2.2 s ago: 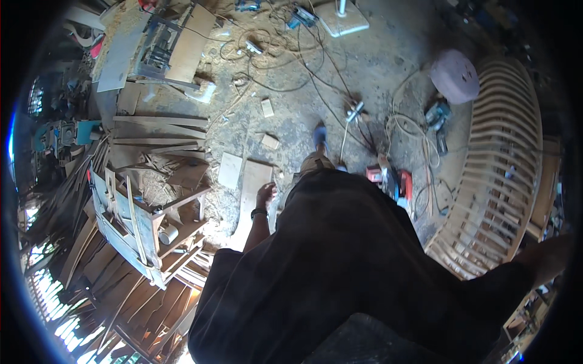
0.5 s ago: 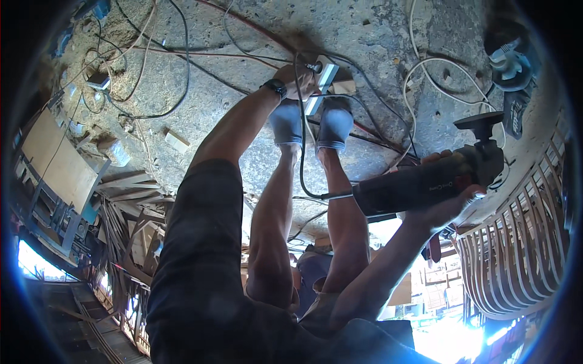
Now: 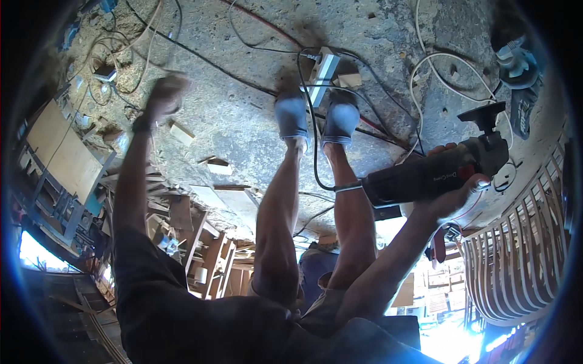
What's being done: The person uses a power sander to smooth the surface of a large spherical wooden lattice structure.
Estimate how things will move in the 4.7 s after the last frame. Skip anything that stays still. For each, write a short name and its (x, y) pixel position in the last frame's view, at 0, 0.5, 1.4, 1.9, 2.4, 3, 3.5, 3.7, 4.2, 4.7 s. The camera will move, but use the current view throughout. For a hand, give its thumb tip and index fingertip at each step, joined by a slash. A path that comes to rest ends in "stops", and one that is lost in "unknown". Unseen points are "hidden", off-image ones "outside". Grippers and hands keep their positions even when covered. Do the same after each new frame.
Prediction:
angle grinder sander with black disc: (435, 173) (435, 178) (427, 188) (381, 317) (421, 360) outside outside (413, 363) outside outside
white power strip: (321, 79) (321, 79) (329, 86) (306, 107) (242, 54) hidden hidden (528, 110) (472, 78) (472, 78)
left hand: (182, 87)/(185, 87) (279, 75)/(275, 53) (348, 95)/(326, 70) (328, 127)/(328, 95) (207, 48)/(209, 53) unknown
right hand: (488, 185)/(458, 146) (478, 195)/(456, 157) (438, 203)/(446, 168) (378, 344)/(398, 293) outside/(439, 360) outside outside outside outside outside

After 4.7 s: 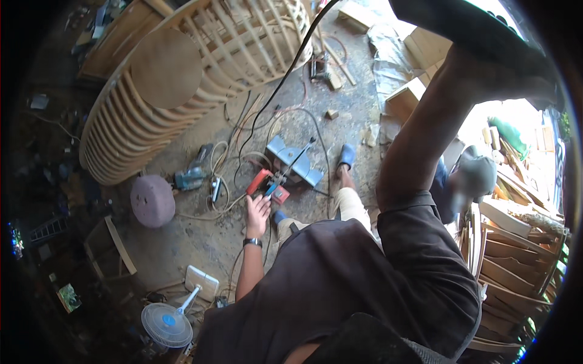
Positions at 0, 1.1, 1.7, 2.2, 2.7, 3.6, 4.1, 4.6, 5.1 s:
angle grinder sander with black disc: (474, 32) (484, 21) outside outside outside outside outside outside outside
left hand: (246, 198)/(260, 196) (329, 13)/(327, 13) (330, 9)/(332, 10) (342, 13)/(342, 18) outside outside outside outside outside
right hand: (527, 60)/(514, 28) (494, 15)/(482, 10) outside outside outside outside outside outside outside

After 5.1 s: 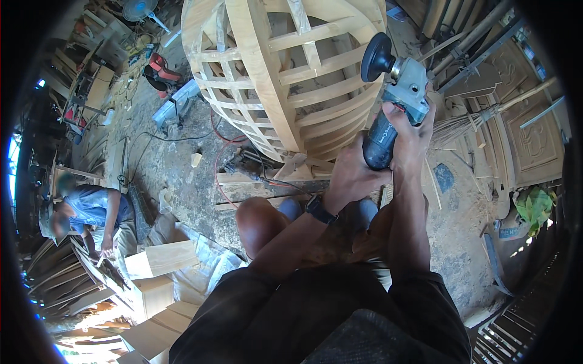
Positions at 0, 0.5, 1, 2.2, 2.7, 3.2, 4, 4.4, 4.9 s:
angle grinder sander with black disc: (394, 107) (357, 63) (344, 55) (356, 20) (360, 19) (356, 12) (355, 29) (361, 61) (348, 57)
left hand: (392, 172)/(372, 138) (384, 138)/(375, 105) (376, 129)/(367, 98) (389, 59)/(387, 57) (387, 42)/(390, 46) (377, 30)/(389, 42) (373, 63)/(384, 66) (342, 87)/(367, 93) (350, 61)/(362, 83)
right hand: (388, 105)/(410, 90) (346, 67)/(382, 32) (324, 53)/(360, 22) outside outside outside outside (344, 50)/(380, 25) (331, 61)/(376, 29)

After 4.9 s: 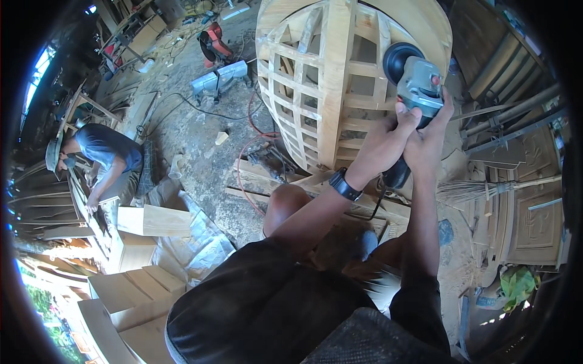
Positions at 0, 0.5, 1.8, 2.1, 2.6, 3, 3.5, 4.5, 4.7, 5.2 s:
angle grinder sander with black disc: (413, 105) (414, 106) (411, 112) (413, 109) (412, 112) (412, 99) (405, 123) (431, 79) (430, 70) (437, 71)
left hand: (415, 110)/(413, 130) (415, 113)/(408, 127) (414, 117)/(401, 138) (413, 112)/(402, 134) (410, 119)/(401, 142) (412, 99)/(400, 129) (401, 128)/(392, 151) (427, 73)/(445, 92) (427, 64)/(448, 82) (433, 65)/(453, 86)
right hand: (400, 105)/(443, 89) (398, 107)/(442, 92) (395, 112)/(442, 92) (396, 107)/(439, 90) (395, 115)/(437, 95) (397, 96)/(441, 78) (391, 124)/(433, 99) (418, 34)/(432, 40) (415, 27)/(427, 32) (423, 24)/(427, 28)

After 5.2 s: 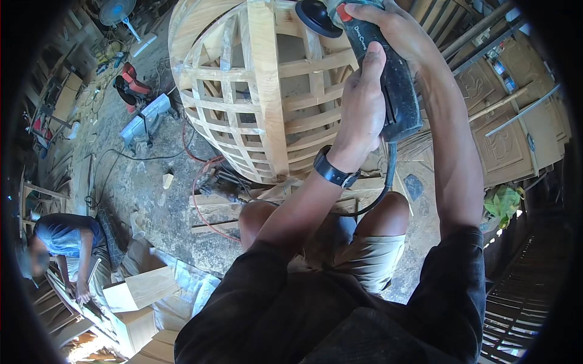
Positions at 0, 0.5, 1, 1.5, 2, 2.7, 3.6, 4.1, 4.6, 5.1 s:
angle grinder sander with black disc: (375, 50) (363, 55) (346, 70) (339, 96) (363, 106) (355, 86) (361, 98) (382, 104) (368, 95) (363, 73)
left hand: (373, 46)/(394, 60) (355, 46)/(379, 57) (335, 89)/(356, 96) (324, 130)/(339, 134) (356, 144)/(353, 139) (350, 124)/(352, 119) (369, 133)/(361, 125) (377, 148)/(343, 122) (359, 108)/(363, 128) (361, 67)/(365, 98)
right hand: (352, 6)/(354, 8) (334, 2)/outside (333, 45)/(357, 34) (336, 95)/(360, 67) (356, 114)/(388, 86) (344, 91)/(375, 63) (351, 100)/(375, 68) (408, 77)/(411, 63) (352, 106)/(390, 67) (349, 82)/(381, 45)

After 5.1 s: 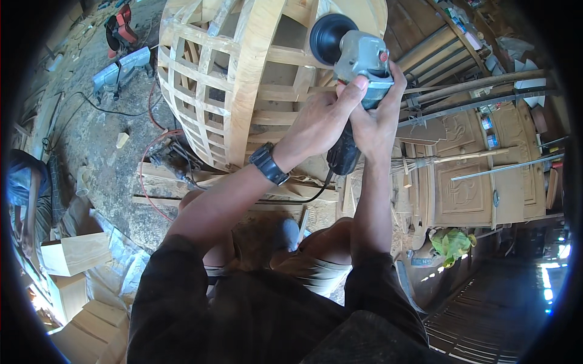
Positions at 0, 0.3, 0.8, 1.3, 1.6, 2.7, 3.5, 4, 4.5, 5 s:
angle grinder sander with black disc: (359, 84) (366, 62) (348, 101) (365, 61) (374, 64) (344, 112) (350, 87) (347, 85) (367, 55) (350, 102)
left hand: (361, 76)/(349, 110) (373, 55)/(352, 96) (348, 104)/(338, 136) (382, 81)/(370, 78) (385, 69)/(376, 93) (315, 119)/(332, 118) (344, 85)/(335, 119) (330, 81)/(341, 111) (391, 60)/(363, 98) (357, 121)/(352, 123)
right hand: (341, 88)/(388, 62) (354, 60)/(392, 38) (330, 111)/(374, 77) (355, 36)/(378, 24) (369, 30)/(388, 32) (329, 117)/(376, 91) (336, 91)/(385, 67) (334, 91)/(384, 59) (357, 36)/(390, 23) (335, 105)/(377, 77)

